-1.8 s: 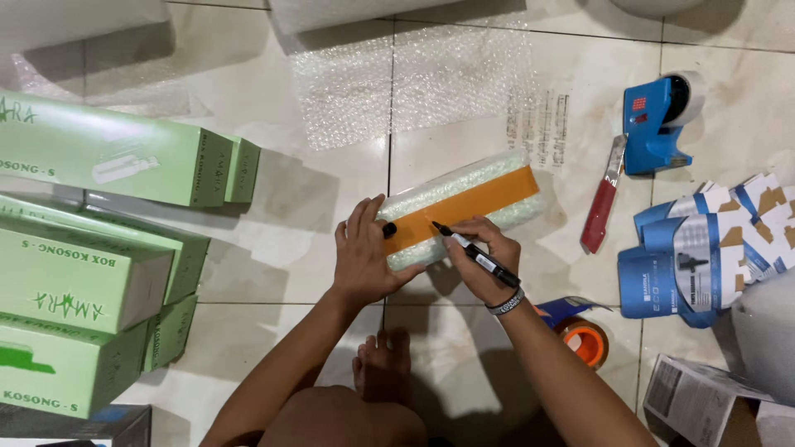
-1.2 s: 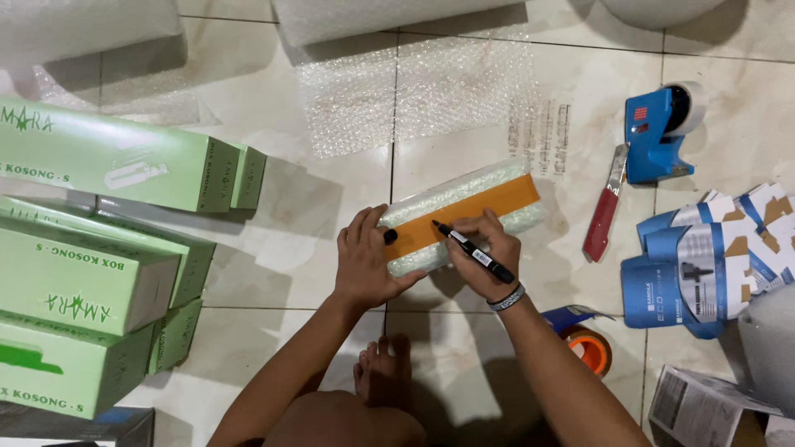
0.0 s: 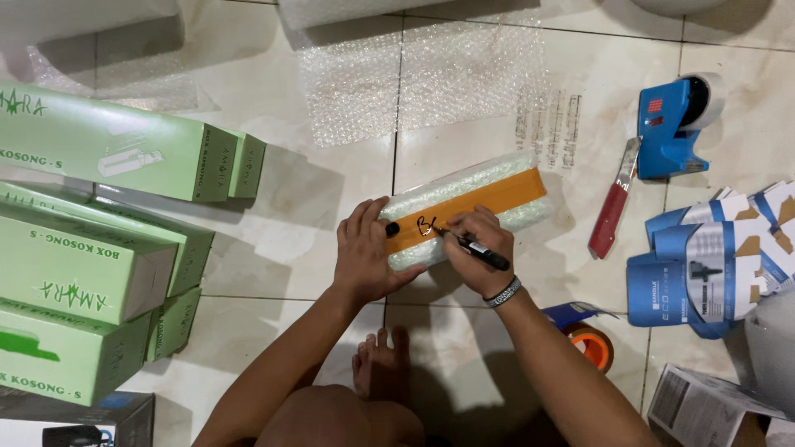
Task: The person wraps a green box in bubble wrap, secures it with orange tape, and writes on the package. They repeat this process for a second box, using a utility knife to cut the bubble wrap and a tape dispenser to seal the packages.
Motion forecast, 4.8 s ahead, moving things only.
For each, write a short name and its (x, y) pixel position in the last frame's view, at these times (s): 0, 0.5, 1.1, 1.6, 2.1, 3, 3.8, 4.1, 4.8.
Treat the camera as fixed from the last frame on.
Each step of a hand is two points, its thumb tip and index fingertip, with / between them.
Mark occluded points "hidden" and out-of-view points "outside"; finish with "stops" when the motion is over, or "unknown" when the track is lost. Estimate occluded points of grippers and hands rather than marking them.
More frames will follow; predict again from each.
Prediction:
bubble-wrapped package with orange tape: (466, 210) (463, 211) (464, 211) (463, 211) (456, 213) (451, 221) hidden hidden hidden
black marker: (476, 250) (503, 238) (492, 233) (576, 227) (519, 278) (618, 342) stops
bubble wrap sheet: (422, 82) (422, 82) (422, 82) (422, 82) (422, 82) (422, 82) (422, 82) (425, 91) (413, 200)
left hand: (427, 268)/(389, 226) (425, 270)/(388, 225) (426, 267)/(389, 226) (424, 275)/(387, 227) (468, 288)/(446, 266) (385, 267)/(368, 197) (350, 248)/(323, 213) (365, 226)/(343, 200) (416, 307)/(413, 271)
right hand: (448, 233)/(459, 240) (476, 220)/(479, 230) (465, 218)/(467, 223) (547, 206)/(559, 205) (479, 275)/(489, 275) (548, 285)/(563, 185) outside (439, 147)/(445, 116) (192, 181)/(167, 60)

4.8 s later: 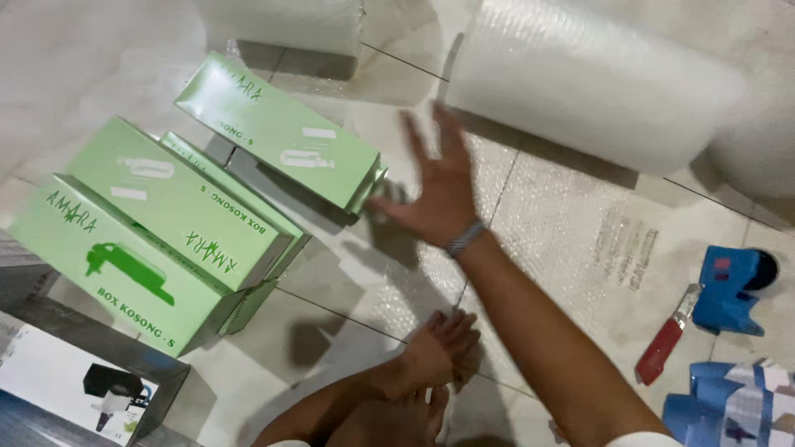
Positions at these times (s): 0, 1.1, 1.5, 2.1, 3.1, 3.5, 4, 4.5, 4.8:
green Amara box: (280, 132) (480, 309) (479, 314) (509, 253) (470, 337) (490, 308) (504, 267) (489, 327) (505, 270)
bubble wrap sheet: (491, 267) (486, 244) (490, 244) (504, 221) (496, 259) (496, 244) (509, 228) (500, 271) (504, 250)
left hand: (473, 367)/(480, 332) (440, 363)/(440, 358) (447, 360)/(450, 352) (502, 262)/(521, 249) (448, 307)/(432, 284) (445, 252)/(401, 252) (495, 278)/(508, 232) (495, 279)/(497, 221) (514, 264)/(522, 250)
right hand: (369, 197)/(405, 106) (533, 364)/(522, 318) (524, 386)/(524, 315) (549, 250)/(536, 227) (518, 382)/(514, 308) (536, 321)/(520, 274) (507, 306)/(515, 227) (507, 371)/(496, 292) (532, 263)/(521, 216)

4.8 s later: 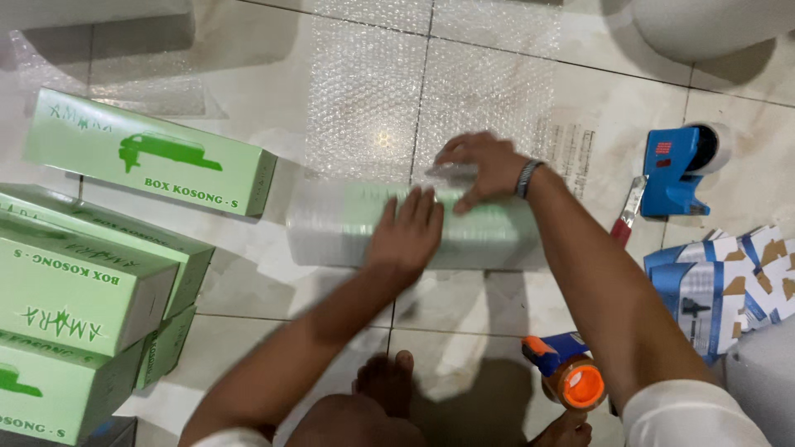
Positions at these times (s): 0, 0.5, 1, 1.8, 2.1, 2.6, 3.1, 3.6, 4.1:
green Amara box: (435, 226) (430, 291) (445, 218) (428, 285) (450, 226) (450, 264) (439, 286) stops
bubble wrap sheet: (429, 205) (432, 244) (440, 203) (438, 258) (442, 219) (445, 248) (437, 273) stops
red utility knife: (627, 217) (627, 217) (627, 217) (627, 217) (627, 217) (617, 231) (549, 197) (399, 216) (606, 238)
left hand: (433, 224)/(438, 206) (454, 229)/(425, 196) (451, 210)/(454, 205) (462, 197)/(467, 141) (446, 256)/(458, 195) (454, 281)/(443, 236) (339, 214)/(332, 171) (325, 229)/(329, 182) (332, 204)/(330, 177)
right hand: (455, 216)/(435, 163) (454, 327)/(436, 256) (461, 220)/(444, 164) (462, 320)/(431, 238) (470, 213)/(445, 129) (588, 227)/(641, 217) (545, 181)/(541, 172) (379, 214)/(351, 209) (603, 241)/(584, 225)

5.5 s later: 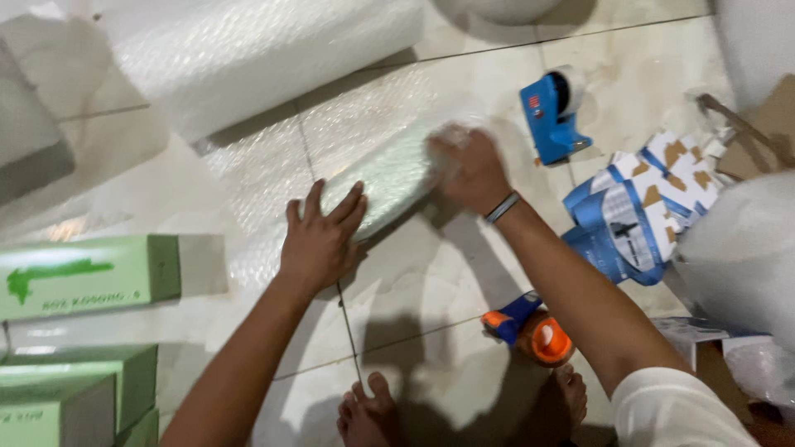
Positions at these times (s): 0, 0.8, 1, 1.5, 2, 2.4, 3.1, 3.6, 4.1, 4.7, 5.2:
green Amara box: (379, 186) (397, 191) (398, 194) (368, 225) (281, 227) (349, 240) (356, 238) (398, 220) (417, 233) (415, 235) (404, 246)
bubble wrap sheet: (370, 192) (391, 199) (389, 206) (360, 232) (250, 236) (344, 247) (352, 242) (403, 220) (426, 232) (420, 237) (403, 249)
left hand: (354, 249)/(363, 203) (380, 253)/(385, 217) (375, 256)/(384, 221) (354, 281)/(353, 254) (356, 334)/(339, 294) (382, 293)/(291, 238) (343, 244)/(250, 159) (431, 284)/(411, 235) (444, 291)/(422, 258) (457, 285)/(431, 258) (475, 294)/(446, 275)
right hand: (429, 180)/(427, 131) (572, 175)/(575, 169) (571, 186)/(571, 187) (359, 251)/(410, 235) (335, 274)/(319, 178) (370, 279)/(353, 224) (364, 231)/(360, 105) (416, 236)/(398, 206) (568, 137)/(591, 151) (558, 185)/(566, 192) (464, 236)/(485, 245)

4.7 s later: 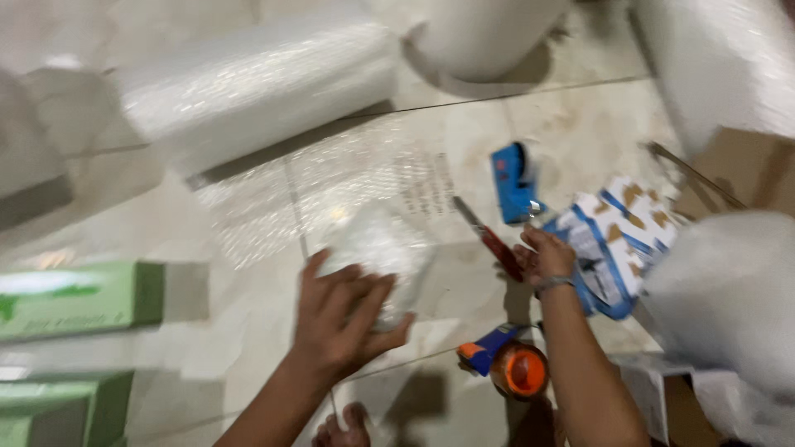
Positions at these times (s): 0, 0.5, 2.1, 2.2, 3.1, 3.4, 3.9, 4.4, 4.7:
green Amara box: (379, 263) (372, 275) (343, 259) (353, 266) (356, 255) (357, 265) (384, 272) (390, 271) (341, 265)
bubble wrap sheet: (379, 263) (372, 275) (345, 243) (357, 257) (356, 255) (357, 265) (384, 272) (390, 271) (341, 265)
orange and blue packing tape dispenser: (506, 360) (506, 360) (506, 360) (506, 360) (506, 360) (506, 360) (504, 367) (539, 238) (437, 289)
left hand: (415, 310)/(390, 284) (430, 318)/(404, 300) (348, 323)/(254, 246) (352, 325)/(267, 260) (340, 255)/(277, 166) (342, 263)/(359, 220) (361, 304)/(373, 276) (366, 281)/(379, 271) (357, 289)/(348, 241)
right hand: (526, 226)/(534, 233) (430, 268)/(450, 277) (662, 329)/(618, 285) (521, 321)/(492, 258) (364, 240)/(383, 141) (370, 290)/(356, 234) (519, 366)/(494, 336) (533, 308)/(520, 219) (445, 333)/(430, 262)

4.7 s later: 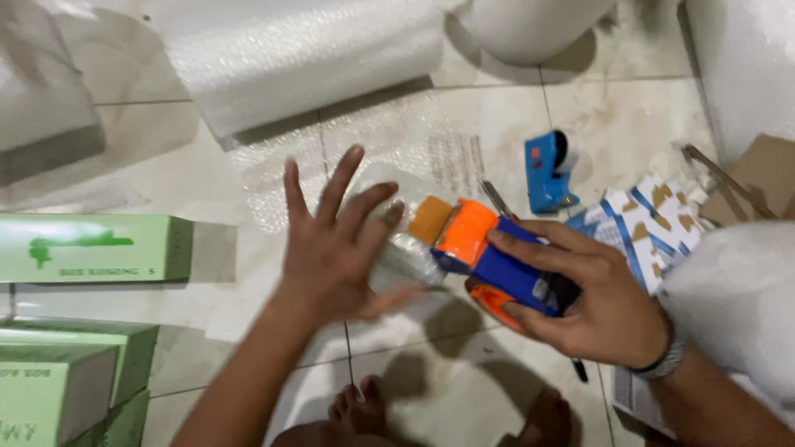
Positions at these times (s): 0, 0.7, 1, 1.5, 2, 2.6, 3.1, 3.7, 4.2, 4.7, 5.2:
green Amara box: (400, 230) (294, 198) (297, 200) (372, 234) (289, 224) (359, 271) (387, 269) (404, 235) (375, 219) (308, 206) (299, 205)
bubble wrap sheet: (400, 230) (294, 198) (297, 200) (372, 234) (289, 224) (359, 271) (387, 269) (404, 235) (375, 219) (308, 206) (299, 205)
orange and blue packing tape dispenser: (497, 261) (428, 258) (437, 256) (518, 262) (426, 262) (493, 262) (522, 278) (546, 249) (453, 244) (473, 286) (428, 276)
left hand: (413, 255)/(409, 206) (221, 171)/(199, 137) (394, 268)/(420, 202) (346, 229)/(358, 177) (241, 195)/(230, 182) (427, 306)/(435, 204) (369, 283)/(374, 224) (428, 291)/(364, 224) (405, 265)/(401, 195) (282, 205)/(250, 149) (373, 300)/(432, 236)
right hand: (503, 305)/(497, 232) (422, 280)/(422, 246) (442, 281)/(434, 244) (514, 309)/(515, 243) (420, 286)/(418, 251) (482, 300)/(474, 246) (544, 316)/(510, 269) (556, 301)/(552, 212) (450, 290)/(448, 234) (468, 309)/(468, 275) (438, 298)/(430, 270)

